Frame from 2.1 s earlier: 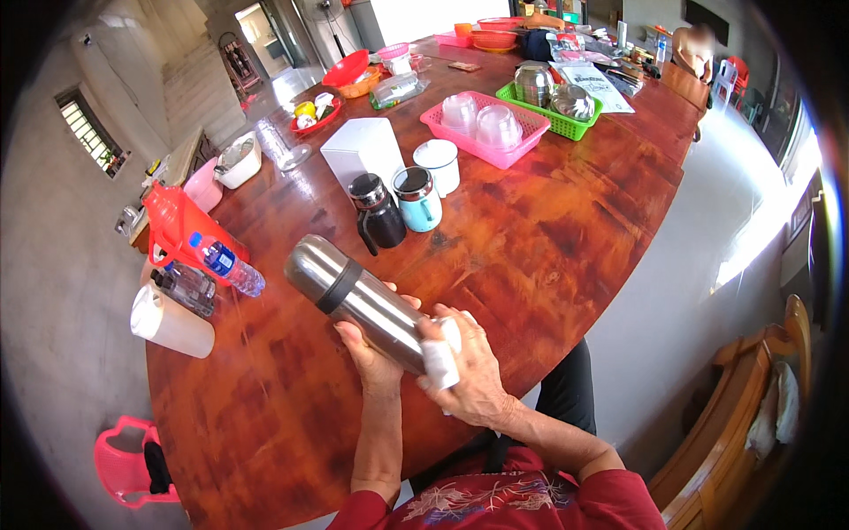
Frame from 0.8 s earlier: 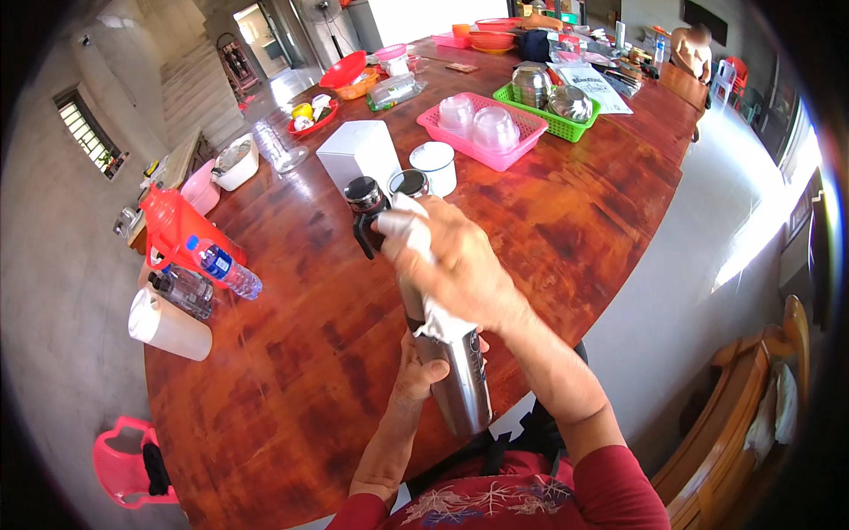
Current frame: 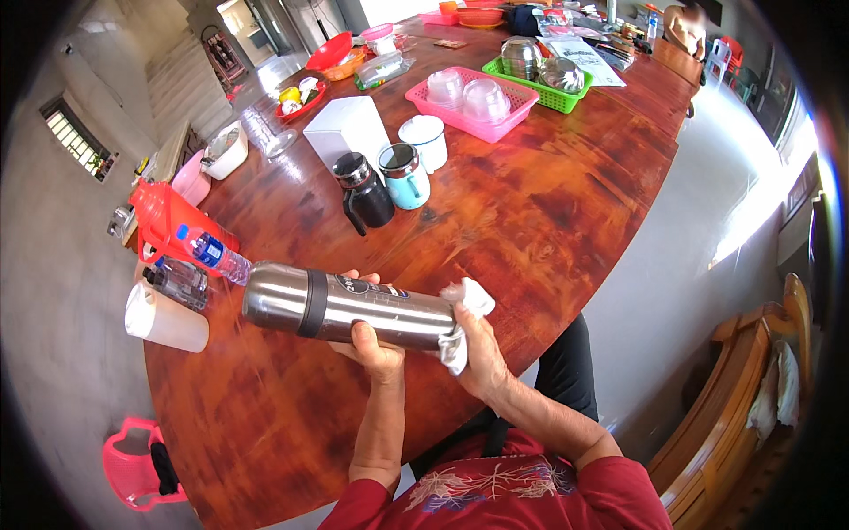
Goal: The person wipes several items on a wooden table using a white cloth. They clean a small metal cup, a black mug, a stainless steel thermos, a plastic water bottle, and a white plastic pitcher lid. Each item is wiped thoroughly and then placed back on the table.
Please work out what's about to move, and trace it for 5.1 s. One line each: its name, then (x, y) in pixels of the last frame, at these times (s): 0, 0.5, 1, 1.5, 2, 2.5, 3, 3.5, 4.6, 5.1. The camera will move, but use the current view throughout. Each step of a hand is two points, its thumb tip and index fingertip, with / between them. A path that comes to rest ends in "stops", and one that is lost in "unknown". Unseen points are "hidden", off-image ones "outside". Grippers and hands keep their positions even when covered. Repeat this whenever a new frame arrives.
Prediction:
stainless steel thermos: (352, 309) (366, 292) (326, 295) (289, 191) (304, 164) (305, 166) stops
plastic water bottle with blue cap: (215, 254) (215, 254) (215, 254) (215, 254) (215, 254) (215, 254) (215, 254) (223, 255) (404, 289) (419, 290)
white cloth: (460, 325) (441, 341) (445, 328) (446, 322) (450, 328) (452, 328) (452, 324) (454, 325) (419, 274) (454, 269)
left hand: (353, 323)/(331, 274) (411, 314)/(374, 273) (343, 297)/(303, 282) (318, 193)/(272, 189) (334, 170)/(296, 163) (339, 176)/(296, 163) (267, 216)/(226, 231) (236, 248)/(206, 252) (452, 304)/(404, 262) (461, 307)/(408, 271)
right hand: (462, 300)/(440, 297) (421, 360)/(426, 291) (445, 337)/(438, 294) (450, 325)/(436, 297) (455, 334)/(438, 303) (455, 332)/(441, 304) (459, 326)/(442, 300) (461, 330)/(442, 303) (426, 244)/(409, 232) (448, 263)/(444, 234)

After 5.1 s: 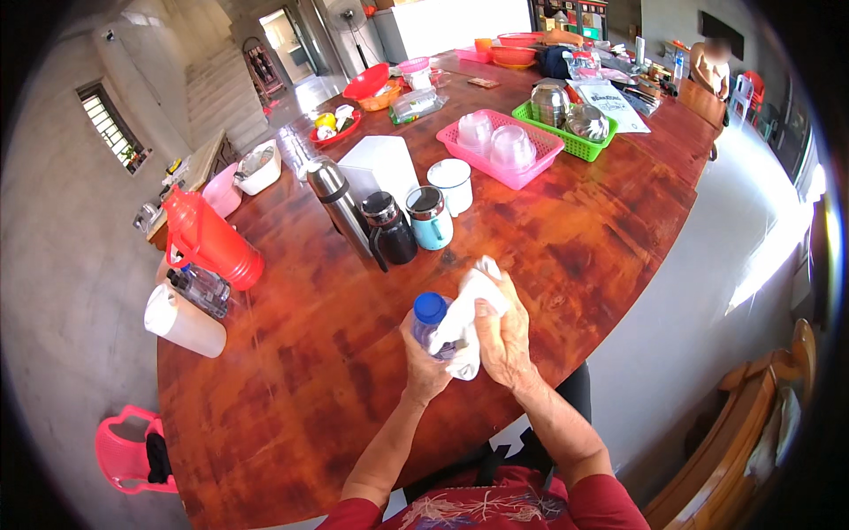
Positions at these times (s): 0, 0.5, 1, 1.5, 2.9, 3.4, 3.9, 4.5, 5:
plastic water bottle with blue cap: (434, 329) (456, 340) (453, 327) (441, 328) (432, 323) (429, 326) (411, 315) (390, 305) (405, 307)
white cloth: (466, 315) (439, 307) (491, 311) (469, 345) (476, 336) (466, 323) (463, 364) (420, 344) (435, 351)
left hand: (471, 348)/(425, 310) (480, 342)/(449, 314) (484, 345)/(430, 310) (480, 350)/(429, 310) (458, 350)/(418, 303) (462, 344)/(434, 312) (448, 335)/(417, 306) (395, 332)/(409, 306) (404, 342)/(409, 308)
right hand: (461, 309)/(460, 282) (428, 308)/(421, 295) (495, 293)/(489, 285) (468, 299)/(450, 297) (482, 302)/(472, 294) (423, 317)/(423, 301) (463, 336)/(469, 336) (422, 346)/(431, 307) (431, 334)/(436, 300)

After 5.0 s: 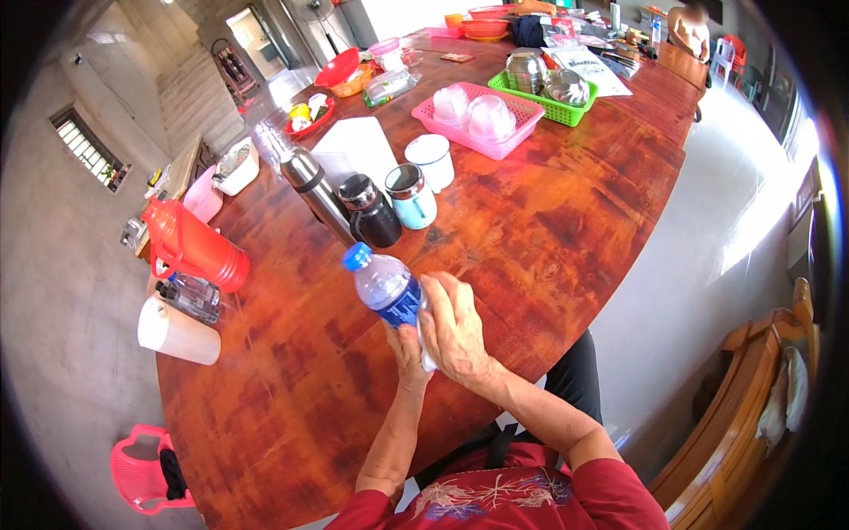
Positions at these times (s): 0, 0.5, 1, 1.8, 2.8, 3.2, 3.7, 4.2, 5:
plastic water bottle with blue cap: (391, 291) (384, 301) (383, 296) (419, 315) (439, 328) (431, 319) (417, 328) (415, 328) (421, 326)
white cloth: (426, 334) (435, 330) (455, 345) (446, 325) (465, 317) (469, 366) (436, 317) (457, 346) (439, 319)
left hand: (393, 328)/(396, 292) (376, 330)/(385, 294) (368, 317)/(373, 286) (432, 346)/(414, 295) (444, 358)/(417, 302) (417, 341)/(412, 296) (435, 350)/(400, 302) (405, 351)/(403, 306) (430, 345)/(404, 296)
right hand: (420, 316)/(421, 281) (422, 307)/(417, 297) (455, 327)/(449, 307) (433, 277)/(413, 261) (430, 303)/(419, 285) (467, 335)/(462, 322) (410, 283)/(399, 277) (431, 334)/(427, 319) (408, 282)/(407, 269)

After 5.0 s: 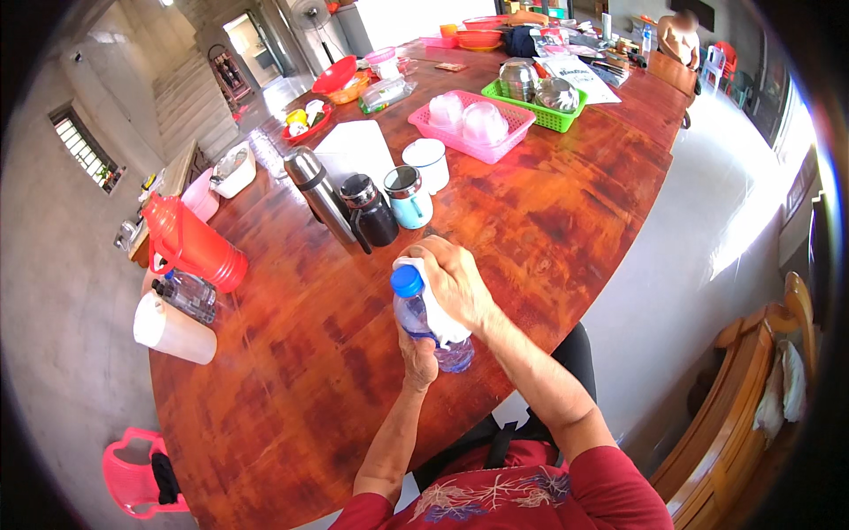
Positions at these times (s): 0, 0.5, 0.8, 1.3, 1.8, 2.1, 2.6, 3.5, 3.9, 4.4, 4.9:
plastic water bottle with blue cap: (421, 318) (408, 309) (411, 318) (428, 309) (455, 319) (444, 315) (451, 325) (447, 318) (415, 298) (408, 309) (368, 302)
white cloth: (439, 307) (427, 348) (424, 303) (455, 351) (447, 322) (446, 303) (459, 331) (475, 332) (457, 348) (417, 302) (416, 343)
left hand: (430, 335)/(404, 290) (399, 339)/(413, 308) (422, 337)/(402, 298) (427, 341)/(415, 297) (457, 349)/(441, 297) (461, 334)/(421, 291) (477, 355)/(452, 303) (483, 349)/(430, 293) (441, 322)/(416, 294) (420, 324)/(420, 299) (366, 335)/(387, 299)
right hand: (410, 272)/(409, 260) (430, 349)/(444, 304) (418, 284)/(408, 258) (445, 337)/(447, 313) (428, 324)/(433, 272) (425, 291)/(430, 267) (437, 349)/(416, 316) (445, 317)/(445, 289) (453, 327)/(451, 311) (410, 277)/(406, 249) (416, 336)/(419, 295)

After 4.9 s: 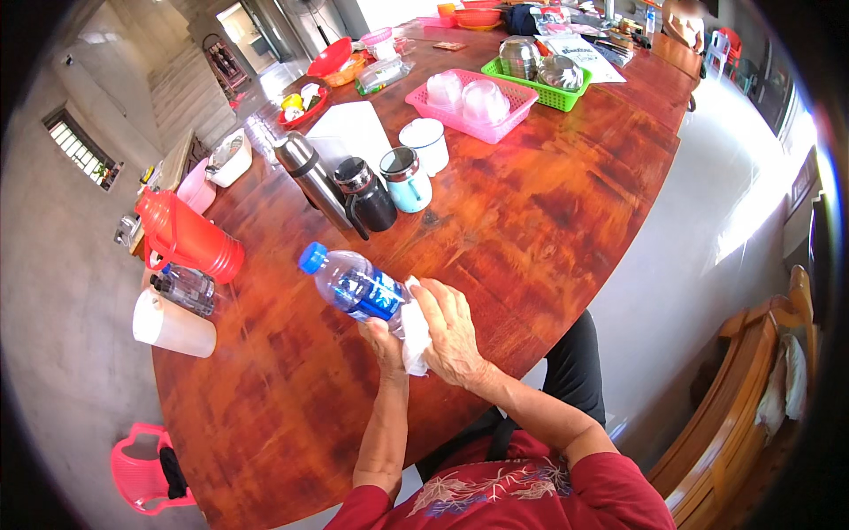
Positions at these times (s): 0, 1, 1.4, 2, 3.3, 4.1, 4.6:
plastic water bottle with blue cap: (365, 291) (365, 305) (376, 297) (384, 283) (437, 312) (394, 302) (371, 300)
white cloth: (415, 334) (451, 321) (425, 337) (447, 334) (457, 267) (408, 281) (452, 331)
left hand: (363, 326)/(385, 287) (352, 340)/(401, 289) (365, 338)/(375, 290) (357, 311)/(382, 279) (438, 346)/(436, 295) (420, 328)/(409, 286) (380, 330)/(385, 275)
right hand: (416, 326)/(417, 284) (436, 311)/(431, 287) (418, 335)/(420, 283) (436, 358)/(435, 287) (412, 300)/(394, 266) (393, 288)/(394, 235) (445, 300)/(422, 296)

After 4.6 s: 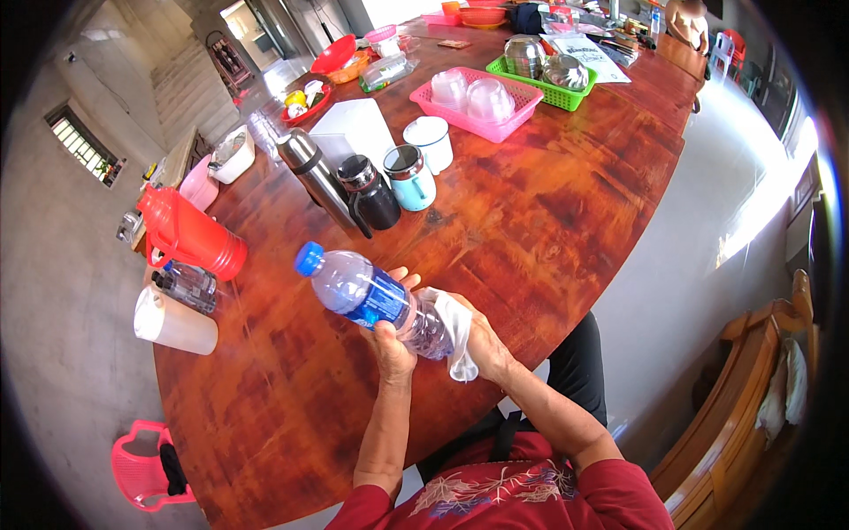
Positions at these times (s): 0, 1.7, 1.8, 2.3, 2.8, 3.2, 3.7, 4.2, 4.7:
plastic water bottle with blue cap: (374, 299) (401, 286) (405, 284) (450, 298) (425, 269) (445, 282) (427, 286) (378, 290) (367, 286)
white cloth: (455, 331) (459, 342) (461, 338) (480, 264) (395, 300) (391, 252) (453, 248) (459, 318) (447, 352)
left hand: (382, 330)/(388, 274) (421, 317)/(400, 285) (428, 318)/(409, 284) (454, 323)/(447, 283) (450, 303)/(412, 270) (447, 306)/(428, 280) (439, 314)/(418, 275) (374, 323)/(388, 269) (393, 299)/(358, 282)
right hand: (448, 300)/(425, 296) (442, 341)/(453, 291) (443, 331)/(448, 284) (429, 245)/(410, 225) (413, 315)/(381, 284) (398, 288)/(376, 268) (423, 246)/(421, 220) (432, 300)/(421, 287) (437, 358)/(433, 332)

